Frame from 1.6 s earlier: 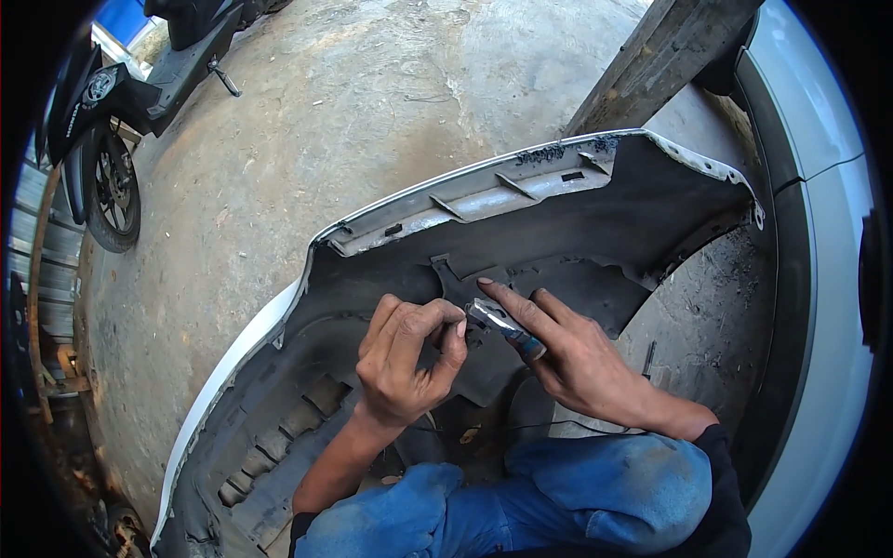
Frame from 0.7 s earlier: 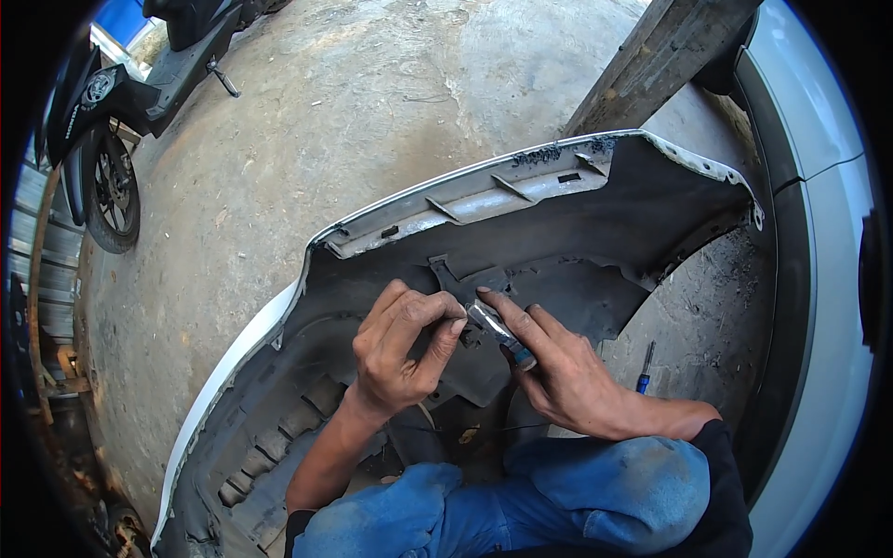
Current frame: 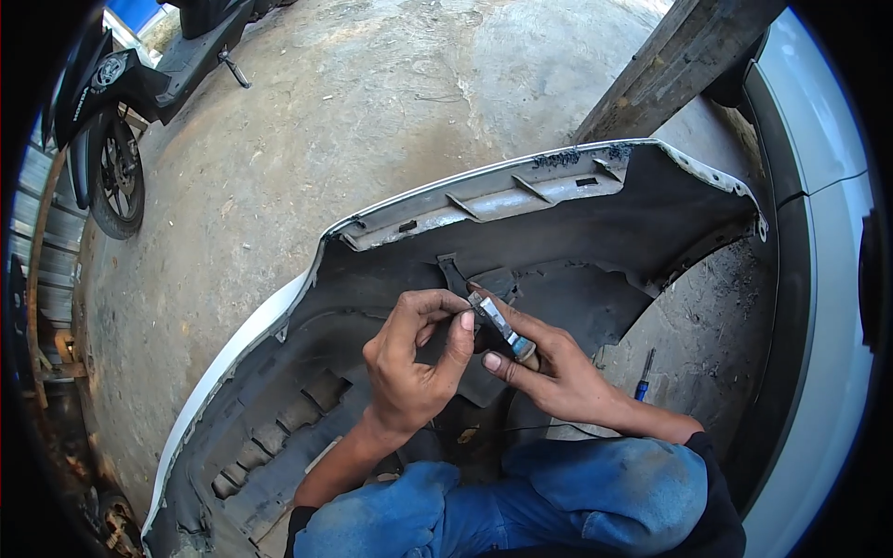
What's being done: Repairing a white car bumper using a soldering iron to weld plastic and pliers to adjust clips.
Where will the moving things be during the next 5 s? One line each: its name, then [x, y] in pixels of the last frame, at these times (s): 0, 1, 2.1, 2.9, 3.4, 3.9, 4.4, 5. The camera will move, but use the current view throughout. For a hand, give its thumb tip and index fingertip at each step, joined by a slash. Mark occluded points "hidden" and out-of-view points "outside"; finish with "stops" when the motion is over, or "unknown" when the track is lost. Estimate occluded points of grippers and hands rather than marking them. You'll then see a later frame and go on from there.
pliers with dark teal handles: [502, 326] [501, 323] [491, 337] [514, 329] [502, 350] [494, 376] [541, 354] [534, 357]
left hand: [467, 316]/[452, 305] [486, 325]/[471, 317] [484, 325]/[475, 321] [473, 333]/[473, 322] [486, 344]/[485, 330] [479, 345]/[477, 340] [436, 257]/[433, 245] [480, 175]/[478, 163]
right hand: [487, 364]/[477, 288] [488, 357]/[482, 297] [501, 354]/[497, 327] [528, 345]/[522, 317] [525, 367]/[514, 341] [523, 388]/[504, 356] [545, 368]/[543, 335] [534, 331]/[520, 306]

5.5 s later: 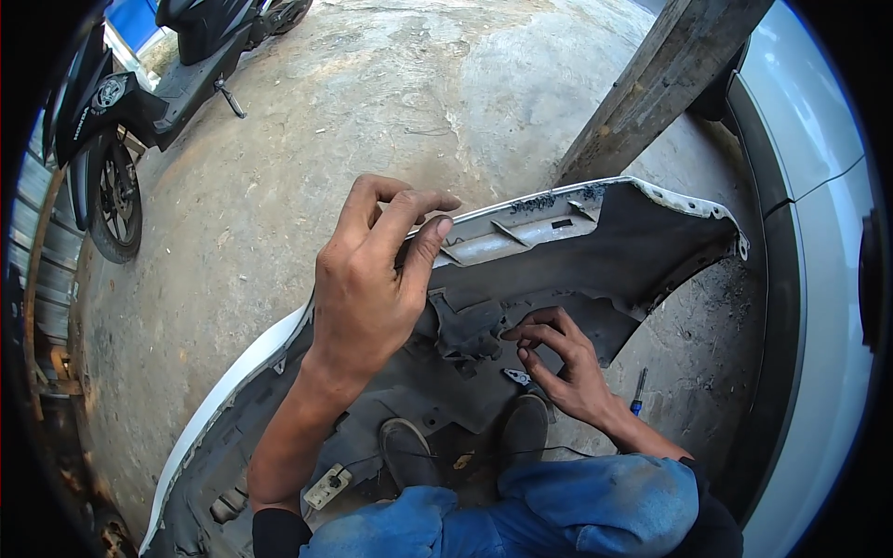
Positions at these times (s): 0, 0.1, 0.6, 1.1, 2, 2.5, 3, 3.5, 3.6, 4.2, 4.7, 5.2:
left hand: [441, 222]/[446, 201] [427, 225]/[432, 205] [488, 415]/[492, 378] [528, 413]/[525, 382] [454, 277]/[420, 207] [447, 270]/[417, 219] [441, 273]/[446, 238] [440, 273]/[418, 235] [442, 271]/[414, 234] [442, 269]/[427, 236] [436, 271]/[445, 238] [435, 270]/[446, 236]
right hand: [525, 356]/[511, 335] [529, 354]/[512, 335] [491, 240]/[465, 216] [470, 229]/[457, 208] [469, 229]/[446, 205] [457, 228]/[455, 203] [474, 232]/[462, 211] [466, 239]/[453, 218] [464, 242]/[449, 220] [465, 230]/[467, 207] [465, 232]/[468, 204] [482, 232]/[471, 210]

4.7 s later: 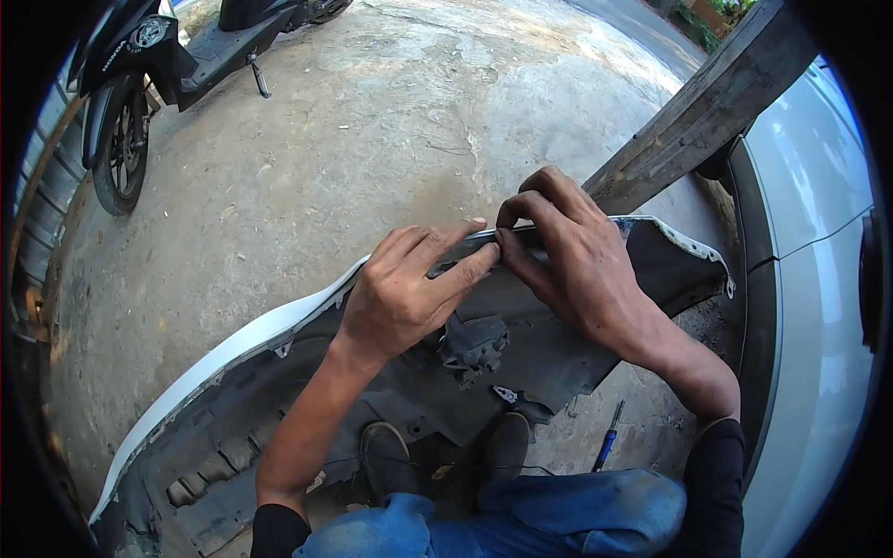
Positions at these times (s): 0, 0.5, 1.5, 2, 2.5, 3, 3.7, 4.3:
blue soldering iron: [610, 435] [610, 435] [610, 435] [615, 441] [607, 447] [759, 385] [711, 239] [630, 269]
right hand: [507, 243]/[515, 219] [524, 246]/[519, 225] [562, 262]/[547, 222] [633, 428]/[633, 428] [598, 456]/[607, 461] [743, 394]/[756, 375] [789, 321]/[760, 242] [714, 302]/[685, 251]

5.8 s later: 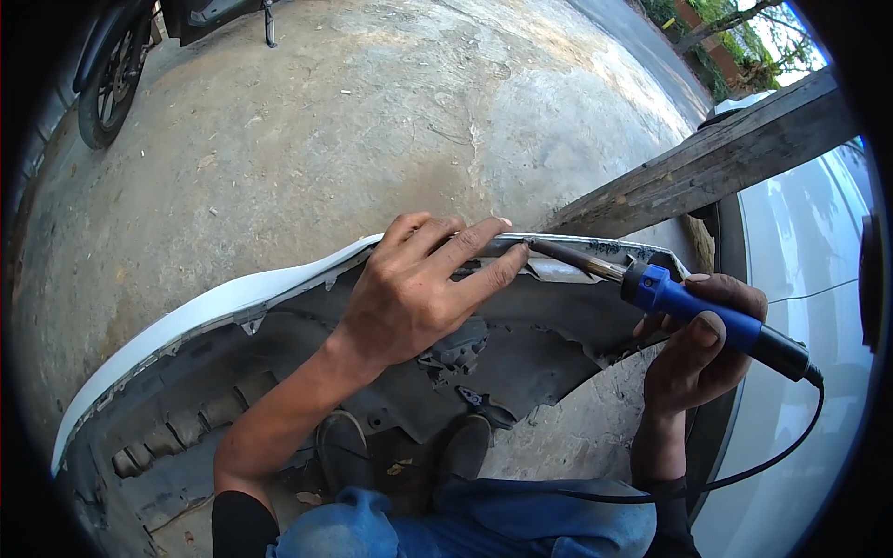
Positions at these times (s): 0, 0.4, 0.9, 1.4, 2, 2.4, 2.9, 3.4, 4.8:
blue soldering iron: [652, 289] [652, 295] [648, 306] [648, 310] [647, 309] [650, 304] [655, 308] [650, 306] [649, 303]
left hand: [492, 275]/[520, 253] [493, 277]/[510, 241] [491, 282]/[509, 225] [495, 284]/[511, 227] [495, 283]/[504, 227] [496, 283]/[507, 234] [487, 285]/[510, 251] [482, 286]/[518, 249] [480, 287]/[519, 251]
right hand: [708, 332]/[705, 271] [696, 338]/[709, 285] [694, 356]/[702, 288] [692, 367]/[700, 298] [700, 352]/[690, 304] [706, 341]/[686, 302] stops

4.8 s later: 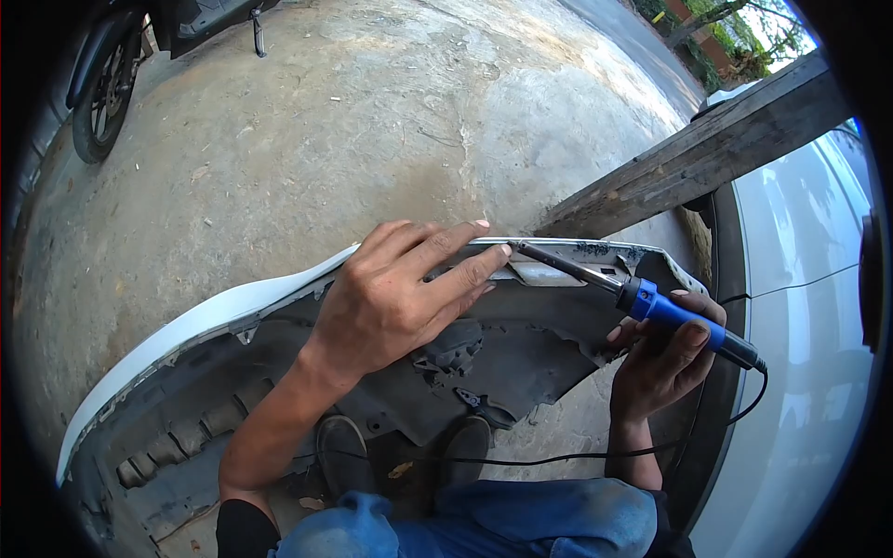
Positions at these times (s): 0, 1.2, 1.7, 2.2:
blue soldering iron: [640, 299] [628, 320] stops
left hand: [469, 288]/[505, 251] [469, 287]/[503, 253] [497, 271]/[469, 217] [497, 259]/[469, 208]
right hand: [699, 337]/[677, 295] [678, 364]/[667, 316] [670, 370]/[667, 318] [679, 362]/[671, 313]

